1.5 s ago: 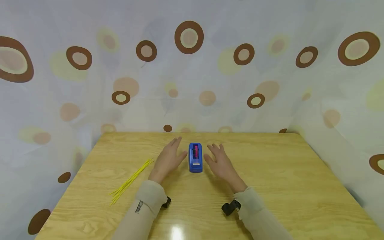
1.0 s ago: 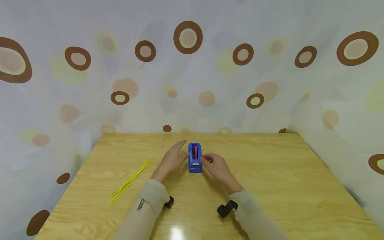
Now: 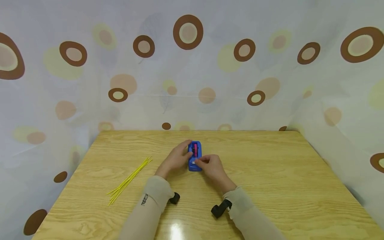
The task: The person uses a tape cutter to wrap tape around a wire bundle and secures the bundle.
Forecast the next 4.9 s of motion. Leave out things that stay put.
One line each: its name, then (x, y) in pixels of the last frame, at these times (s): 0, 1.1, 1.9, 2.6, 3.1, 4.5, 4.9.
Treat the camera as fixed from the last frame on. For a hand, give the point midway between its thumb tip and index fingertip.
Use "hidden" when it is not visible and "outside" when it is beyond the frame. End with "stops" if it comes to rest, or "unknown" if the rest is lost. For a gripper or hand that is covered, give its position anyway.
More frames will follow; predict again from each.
strip of clear tape: hidden hidden hidden (196, 160) (197, 161) (198, 168) (198, 169)
right hand: (200, 160) (200, 158) (201, 157) (201, 162) (201, 164) (203, 175) (203, 176)

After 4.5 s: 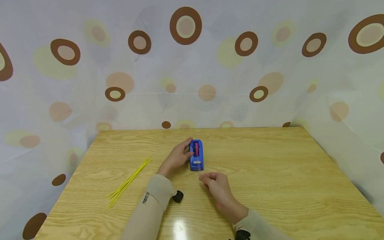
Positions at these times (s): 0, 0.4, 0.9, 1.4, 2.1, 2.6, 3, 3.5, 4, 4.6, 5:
left hand: (197, 143) (197, 143) (197, 143) (197, 143) (195, 142) (189, 143) (183, 145) (175, 148) (168, 151) (160, 153) (154, 155)
right hand: (204, 175) (205, 177) (205, 179) (204, 181) stops

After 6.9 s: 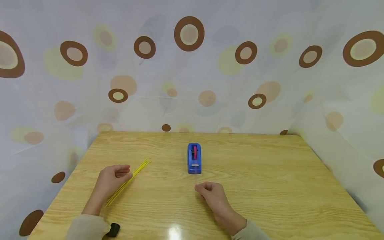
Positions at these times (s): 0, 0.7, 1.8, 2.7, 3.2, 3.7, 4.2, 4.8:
yellow wire bundle: (128, 182) (128, 180) (126, 183) (125, 183) (124, 181) (123, 178) stops
left hand: (138, 168) (139, 174) (138, 177) (138, 178) (137, 175) stops

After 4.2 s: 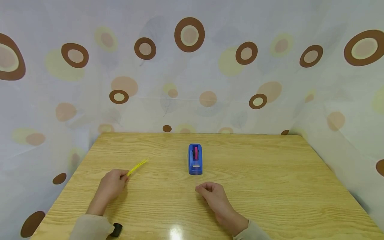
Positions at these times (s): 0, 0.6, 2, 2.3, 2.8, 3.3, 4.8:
yellow wire bundle: (122, 178) (125, 177) (134, 176) (138, 177) (143, 178) (148, 179) (159, 182)
left hand: (136, 172) (138, 174) (147, 172) (151, 174) (155, 176) (160, 177) (171, 179)

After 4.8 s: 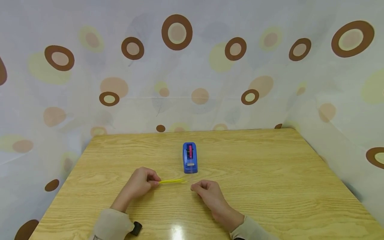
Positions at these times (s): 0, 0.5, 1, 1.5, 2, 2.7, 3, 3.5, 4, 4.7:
yellow wire bundle: (154, 183) (158, 182) (162, 182) (168, 181) (172, 180) (176, 180) (178, 180) (180, 182) (182, 183) (184, 185)
left hand: (166, 179) (170, 179) (174, 179) (179, 178) (182, 178) (186, 178) (187, 178) (189, 179) (192, 181) (193, 183)

